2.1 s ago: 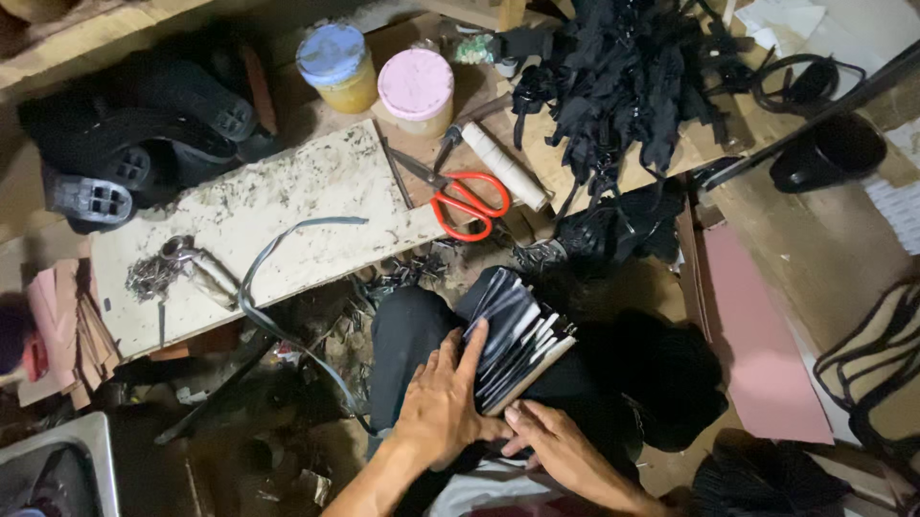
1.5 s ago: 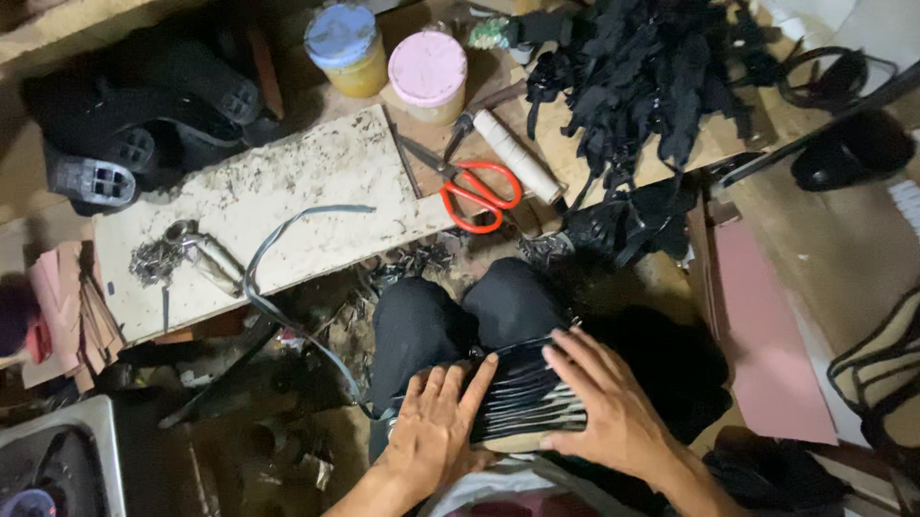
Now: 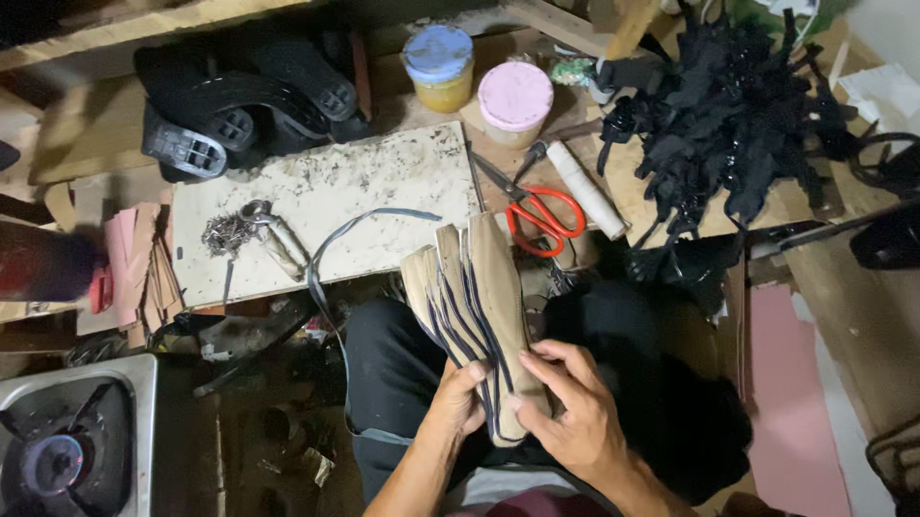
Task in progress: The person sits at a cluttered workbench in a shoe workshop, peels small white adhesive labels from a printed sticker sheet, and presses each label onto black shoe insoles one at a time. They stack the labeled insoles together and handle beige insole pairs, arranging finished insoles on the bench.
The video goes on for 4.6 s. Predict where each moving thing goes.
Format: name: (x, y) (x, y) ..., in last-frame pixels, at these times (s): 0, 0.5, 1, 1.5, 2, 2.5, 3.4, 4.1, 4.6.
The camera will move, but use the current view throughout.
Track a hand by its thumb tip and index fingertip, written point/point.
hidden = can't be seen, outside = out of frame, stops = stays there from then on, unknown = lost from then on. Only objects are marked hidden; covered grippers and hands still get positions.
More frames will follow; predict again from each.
stack of black and beige insoles: (479, 323) (462, 320) (406, 322) stops
beige insole with black edge: hidden hidden (419, 209) (378, 210) stops
beige insole with black edge: hidden hidden hidden hidden (437, 239) (470, 196) stops
left hand: (478, 371)/(498, 329) (480, 368)/(487, 330) (430, 355)/(445, 325) (433, 347)/(433, 317) (423, 338)/(432, 312) (405, 333)/(432, 310) (410, 327)/(422, 301) (389, 330)/(422, 295) (390, 327)/(417, 295)
right hand: (521, 405)/(528, 355) (507, 402)/(520, 340) (485, 277)/(487, 238) (455, 370)/(454, 317) (475, 301)/(477, 258) (452, 376)/(455, 324) (462, 360)/(464, 311) (489, 281)/(502, 236) (460, 337)/(461, 298)

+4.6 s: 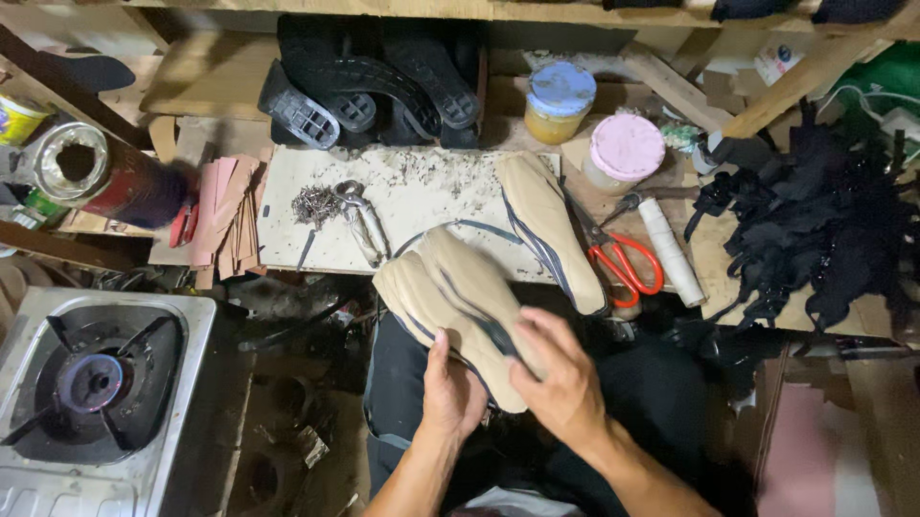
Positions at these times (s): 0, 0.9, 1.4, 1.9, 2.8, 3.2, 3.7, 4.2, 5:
stack of black and beige insoles: (448, 327) (442, 334) (447, 333) (455, 334) (448, 308) (448, 321) (451, 330) (459, 324) (435, 307)
beige insole with black edge: (555, 230) (553, 202) (545, 220) (635, 155) (620, 152) (620, 152) (620, 137) (637, 150) (637, 150)
beige insole with black edge: (482, 294) (498, 248) stops
left hand: (438, 332)/(466, 307) (416, 333)/(456, 302) (417, 332)/(463, 300) (431, 332)/(470, 304) (449, 329)/(484, 309) (434, 327)/(460, 296) (424, 331)/(457, 301) (437, 328)/(467, 297) (420, 320)/(461, 288)
right hand: (508, 360)/(519, 323) (569, 267)/(584, 232) (557, 277)/(562, 241) (642, 228)/(665, 195) (499, 376)/(491, 335) (562, 288)/(570, 254) (619, 212)/(639, 156) (590, 228)/(624, 185) (478, 368)/(474, 325)

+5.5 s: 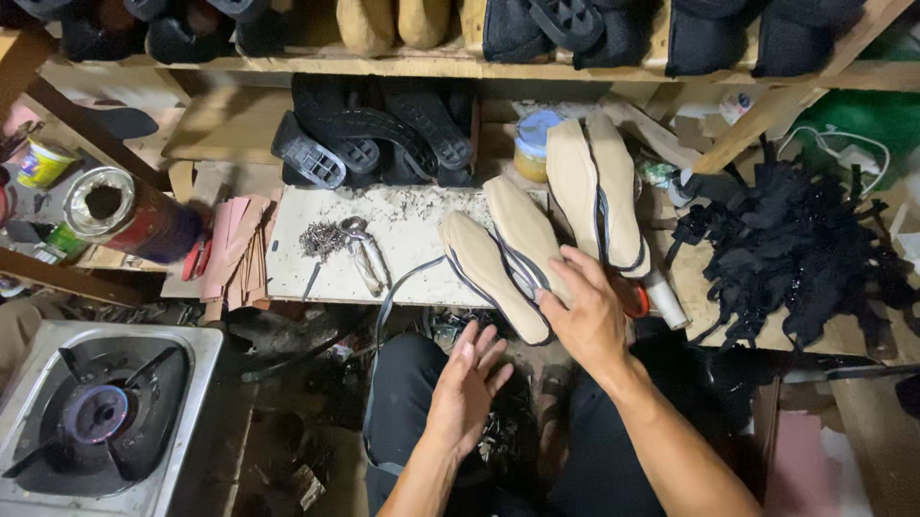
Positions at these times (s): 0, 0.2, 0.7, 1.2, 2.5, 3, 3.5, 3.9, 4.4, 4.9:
stack of black and beige insoles: (530, 237) (558, 210) (580, 185) (617, 154) (445, 367) (478, 430) (477, 438) (469, 446) (463, 432) (434, 416)
beige insole with black edge: (537, 261) (537, 261) (537, 261) (537, 261) (537, 261) (537, 261) (537, 261) (532, 255) (531, 250) (502, 240)
beige insole with black edge: (618, 191) (618, 191) (616, 166) hidden hidden hidden hidden hidden hidden hidden
left hand: (466, 347)/(475, 323) (472, 350)/(479, 327) (469, 354)/(475, 331) (468, 358)/(475, 335) (455, 367)/(452, 345) (462, 375)/(426, 340) (500, 437)/(470, 399) (491, 451)/(484, 417) (480, 439)/(483, 407) (451, 417)/(455, 391)
right hand: (543, 294)/(556, 262) (562, 266)/(576, 239) (580, 238)/(591, 190) (624, 197)/(635, 153) (474, 414)/(488, 354) (510, 470)/(508, 419) outside/(505, 432) (542, 308)/(545, 267) (542, 294)/(545, 249) (520, 299)/(516, 249)

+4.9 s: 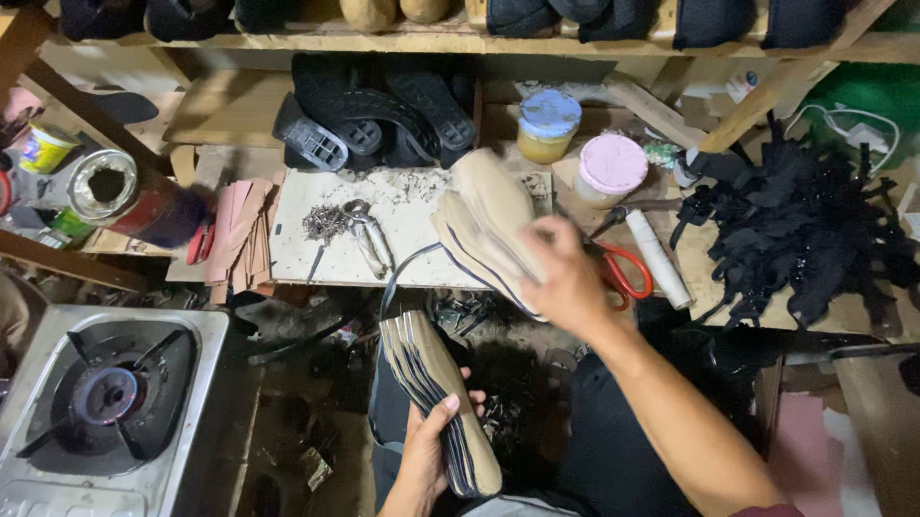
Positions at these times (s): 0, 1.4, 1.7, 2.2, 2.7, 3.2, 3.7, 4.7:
stack of black and beige insoles: (438, 398) (570, 362) (621, 467) (620, 452) (599, 449) (532, 289) (510, 224) (526, 217)
left hand: (455, 398)/(459, 374) (537, 383)/(522, 322) (501, 438)/(547, 362) (519, 473)/(536, 389) (522, 487)/(531, 396) (525, 317)/(487, 290) (508, 262)/(470, 248) (484, 310)/(469, 281)
right hand: (523, 282)/(519, 232) (552, 455)/(596, 397) (547, 490)/(590, 412) (567, 482)/(607, 408) (581, 491)/(609, 422) (563, 369)/(602, 316) (518, 325)/(530, 277) (540, 305)/(548, 273)

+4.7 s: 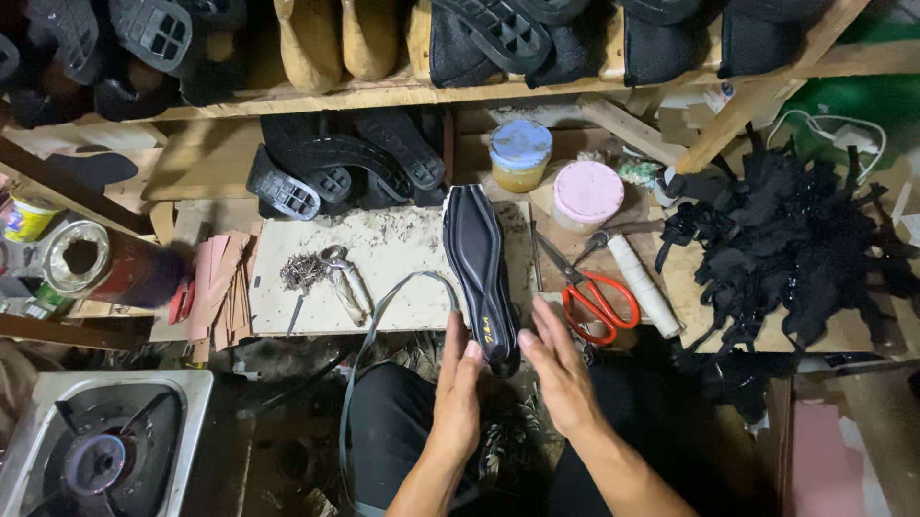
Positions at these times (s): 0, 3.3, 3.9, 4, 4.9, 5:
white printed sticker sheet: hidden outside (723, 405) (698, 403) (573, 400) (581, 400)
left hand: (472, 347)/(457, 314) (548, 406)/(537, 382) (616, 481)/(617, 382) (615, 460)/(624, 413) (534, 396)/(535, 386) (518, 410)/(504, 359)
right hand: (529, 337)/(537, 300) outside (776, 415)/(751, 400) (745, 387)/(727, 377) (604, 430)/(591, 404) (619, 444)/(608, 418)

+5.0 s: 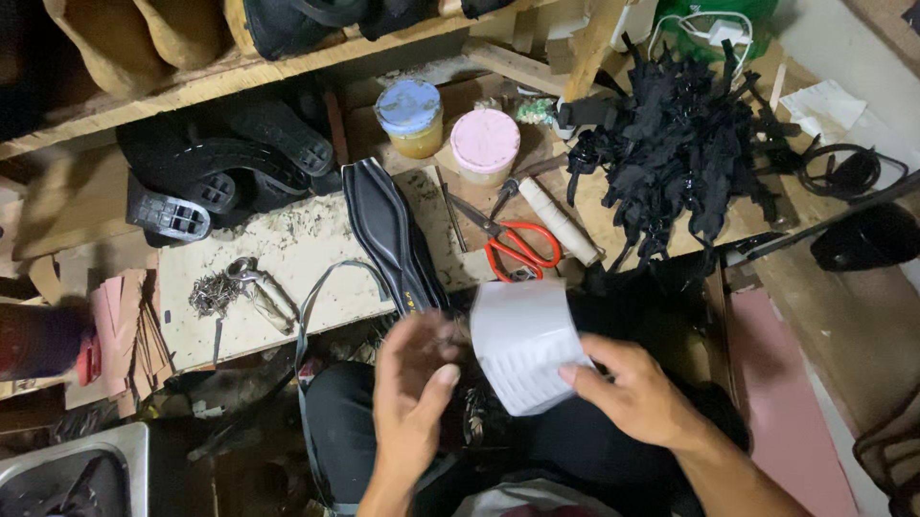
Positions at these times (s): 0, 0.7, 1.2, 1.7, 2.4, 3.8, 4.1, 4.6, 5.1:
white printed sticker sheet: (528, 346) (451, 428) (460, 443) (440, 434) (446, 442) (445, 430) (446, 432) (455, 376) (462, 367)
left hand: (461, 373)/(438, 328) (423, 437)/(430, 434) (444, 429)/(453, 414) (438, 425)/(449, 403) (447, 438)/(460, 417) (444, 412)/(461, 399) (441, 406)/(455, 394) (455, 376)/(457, 356) (469, 367)/(469, 347)
right hand: (570, 377)/(557, 355) (507, 454)/(495, 398) (494, 425)/(480, 381) (487, 411)/(477, 384) (479, 431)/(475, 413) (492, 433)/(458, 418) (490, 435)/(455, 418) (438, 242)/(452, 170) (431, 225)/(427, 162)

